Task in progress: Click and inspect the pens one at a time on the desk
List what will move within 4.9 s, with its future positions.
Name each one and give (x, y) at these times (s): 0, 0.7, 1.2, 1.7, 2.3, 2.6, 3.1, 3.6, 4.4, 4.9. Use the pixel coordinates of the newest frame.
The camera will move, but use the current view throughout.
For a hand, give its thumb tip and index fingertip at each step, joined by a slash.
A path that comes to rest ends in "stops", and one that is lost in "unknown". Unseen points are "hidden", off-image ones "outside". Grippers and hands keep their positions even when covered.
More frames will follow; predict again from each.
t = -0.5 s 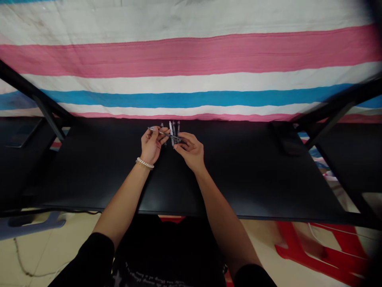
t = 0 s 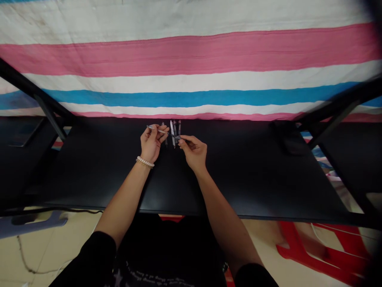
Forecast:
dark gray click pen: (161, 132) (165, 134) (165, 134) (153, 141) (139, 143) (138, 141) (136, 137) stops
dark gray click pen: (180, 130) (180, 130) (180, 130) (180, 130) (180, 130) (180, 131) (185, 129) (165, 133) stops
left hand: (155, 123)/(158, 127) (158, 124)/(161, 127) (160, 124)/(161, 128) (135, 121)/(148, 130) (127, 123)/(128, 127) (147, 131)/(141, 127) (155, 127)/(152, 125) (158, 123)/(160, 127) stops
right hand: (178, 139)/(179, 137) (176, 142)/(175, 138) (178, 139)/(176, 144) (177, 140)/(176, 144) (178, 143)/(178, 137) (181, 142)/(181, 139) (189, 136)/(187, 133) (177, 137)/(173, 144) (181, 135)/(177, 136) (176, 139)/(176, 133)

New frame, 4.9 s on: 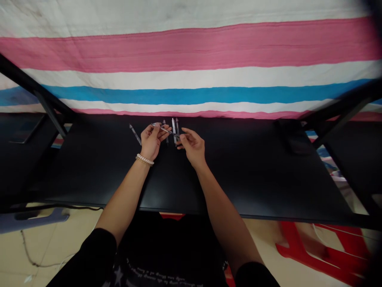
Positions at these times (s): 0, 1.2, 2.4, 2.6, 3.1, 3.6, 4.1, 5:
dark gray click pen: (165, 130) (166, 131) (124, 137) (125, 129) (128, 131) (132, 134) stops
dark gray click pen: (177, 128) (177, 128) (177, 128) (177, 128) (182, 132) (168, 132) (169, 133) (165, 131)
left hand: (160, 122)/(161, 126) (160, 122)/(161, 125) (104, 121)/(116, 125) (111, 118)/(114, 123) (122, 120)/(119, 123) (159, 122)/(161, 123) (158, 121)/(162, 122) (156, 121)/(157, 124)
right hand: (178, 137)/(177, 131) (178, 137)/(178, 138) (177, 141)/(177, 136) (177, 141)/(175, 140) (185, 139)/(183, 138) (175, 139)/(174, 138) (179, 135)/(176, 138) (178, 137)/(175, 138)

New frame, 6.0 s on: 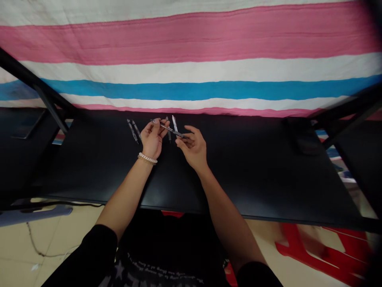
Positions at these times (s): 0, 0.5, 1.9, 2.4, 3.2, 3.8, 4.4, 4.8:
dark gray click pen: (167, 128) (166, 128) (134, 133) stops
white click pen: (175, 126) (175, 126) (179, 129) (165, 129) (168, 128) (158, 124) (164, 129) (166, 128)
left hand: (159, 119)/(161, 121) (158, 118)/(160, 120) (122, 113)/(115, 117) (160, 116)/(162, 119) (159, 117)/(160, 120) (150, 115)/(151, 118) (155, 117)/(158, 118) (156, 117)/(158, 119)

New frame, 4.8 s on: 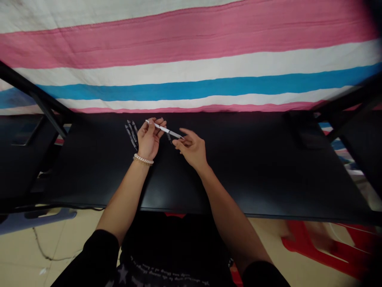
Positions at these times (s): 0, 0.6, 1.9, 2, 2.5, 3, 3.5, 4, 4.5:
white click pen: (163, 129) (163, 129) hidden hidden hidden (128, 143) stops
dark gray click pen: (168, 135) (168, 135) (162, 133) (166, 133) (161, 131) (163, 130) (165, 129) (159, 127) (166, 130)
right hand: (173, 139)/(174, 135) (175, 137)/(174, 137) (172, 143)/(168, 142) (176, 140)/(173, 141) (171, 139)/(172, 137) (174, 136)/(171, 137) (178, 134)/(176, 133) (179, 135)/(181, 134) (179, 134)/(178, 134)

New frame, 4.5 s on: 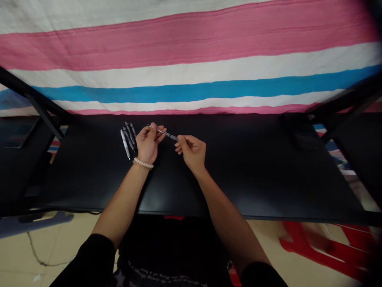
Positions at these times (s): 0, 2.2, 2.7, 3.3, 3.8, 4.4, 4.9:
dark gray click pen: (134, 131) (134, 131) (134, 131) (134, 131) (139, 143) (179, 145) (182, 149)
dark gray click pen: (130, 133) (130, 133) (130, 133) (130, 133) (136, 147) hidden hidden
white click pen: (125, 144) (125, 144) (128, 151) (127, 152) (131, 153) (164, 161) (169, 156)
dark gray click pen: (164, 132) (120, 134) (120, 133) hidden hidden hidden hidden
left hand: (155, 121)/(155, 129) (125, 131)/(121, 127) (132, 138)/(130, 132) (133, 134)/(126, 123) (146, 132)/(143, 121) (182, 135)/(180, 125) (179, 120)/(179, 126)
right hand: (177, 137)/(176, 136) (169, 144)/(171, 151) (167, 148)/(169, 155) (166, 149)/(169, 155) (165, 149)/(168, 155) (182, 139)/(181, 145) (179, 145)/(178, 143)

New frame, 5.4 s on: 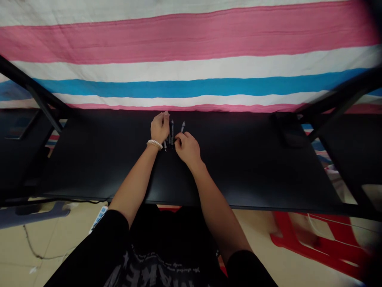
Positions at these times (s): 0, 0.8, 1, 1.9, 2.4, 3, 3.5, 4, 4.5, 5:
dark gray click pen: (182, 131) (157, 132) (160, 129) (160, 129) (162, 130) (160, 129) (143, 134) (117, 130) (134, 128) (126, 127)
dark gray click pen: (173, 132) (173, 132) (173, 132) (173, 132) (173, 132) (173, 132) (173, 132) (173, 132) (174, 129) (179, 127)
left hand: (166, 112)/(172, 117) (157, 122)/(158, 122) (156, 121)/(158, 122) (156, 121)/(158, 123) (158, 122)/(159, 125) (156, 120)/(157, 123) (123, 115)/(139, 122) (113, 116)/(113, 118) (140, 127)/(138, 124) (133, 133)/(135, 129)
right hand: (178, 139)/(174, 139) (167, 138)/(166, 137) (172, 132)/(167, 133) (174, 131)/(173, 132) (173, 134)/(174, 134) (172, 133)/(171, 135) (171, 134)/(171, 135) (172, 140)/(172, 138) (177, 141)/(175, 139) (179, 139)/(176, 138)

